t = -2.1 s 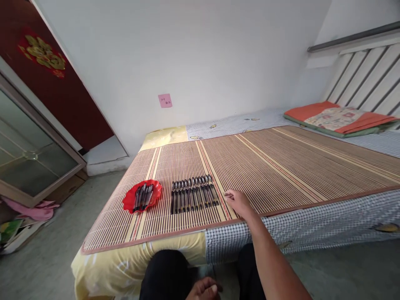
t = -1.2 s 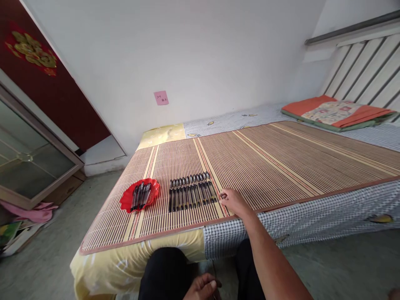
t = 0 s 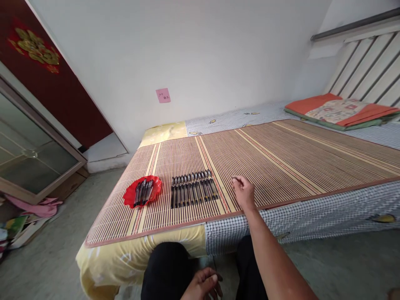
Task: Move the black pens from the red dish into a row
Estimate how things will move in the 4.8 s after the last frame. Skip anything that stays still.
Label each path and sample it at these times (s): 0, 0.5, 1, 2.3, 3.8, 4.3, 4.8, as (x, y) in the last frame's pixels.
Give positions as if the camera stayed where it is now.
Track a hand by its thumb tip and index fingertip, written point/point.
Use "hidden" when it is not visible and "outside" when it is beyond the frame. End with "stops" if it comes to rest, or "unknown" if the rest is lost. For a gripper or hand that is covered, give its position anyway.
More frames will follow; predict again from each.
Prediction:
right hand: (235, 179)/(232, 178) (225, 254)/(221, 259) (222, 275)/(218, 271) (222, 274)/(217, 272) (211, 267)/(211, 265) (210, 267)/(208, 262) (208, 262)/(210, 262)

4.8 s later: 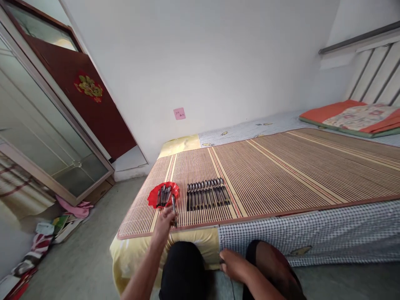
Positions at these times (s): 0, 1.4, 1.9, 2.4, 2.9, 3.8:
black pen: (174, 208) (223, 262) (225, 261) (230, 248) (225, 252) (222, 257)
black pen: (174, 213) (222, 276) (222, 277) (227, 282) (217, 261) (217, 262)
left hand: (178, 209)/(177, 209) (226, 272)/(225, 267) (226, 270)/(224, 274) (228, 272)/(227, 280) (221, 263)/(220, 270) (224, 266)/(221, 271)
right hand: (222, 267)/(224, 267) (221, 247)/(227, 252) (221, 246)/(227, 251) (226, 233)/(232, 241) (223, 252)/(226, 252) (223, 258)/(225, 256)

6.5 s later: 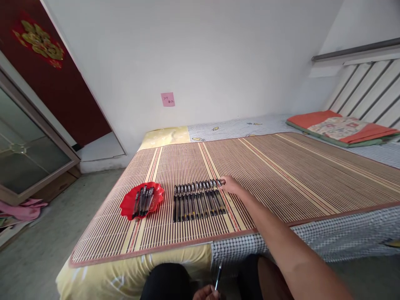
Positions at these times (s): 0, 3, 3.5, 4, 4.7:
right hand: (221, 188)/(217, 180) (220, 186)/(215, 180) (221, 186)/(216, 179) (221, 186)/(218, 178) (215, 268)/(217, 269)

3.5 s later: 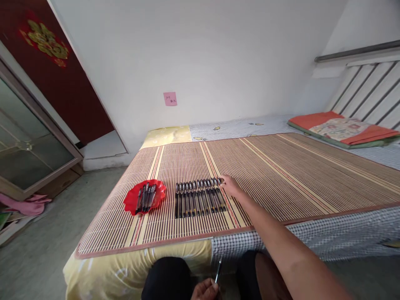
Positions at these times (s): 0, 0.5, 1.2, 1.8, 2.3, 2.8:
right hand: (222, 184)/(217, 178) (222, 184)/(219, 176) (215, 262)/(217, 263) (216, 258)/(214, 262) stops

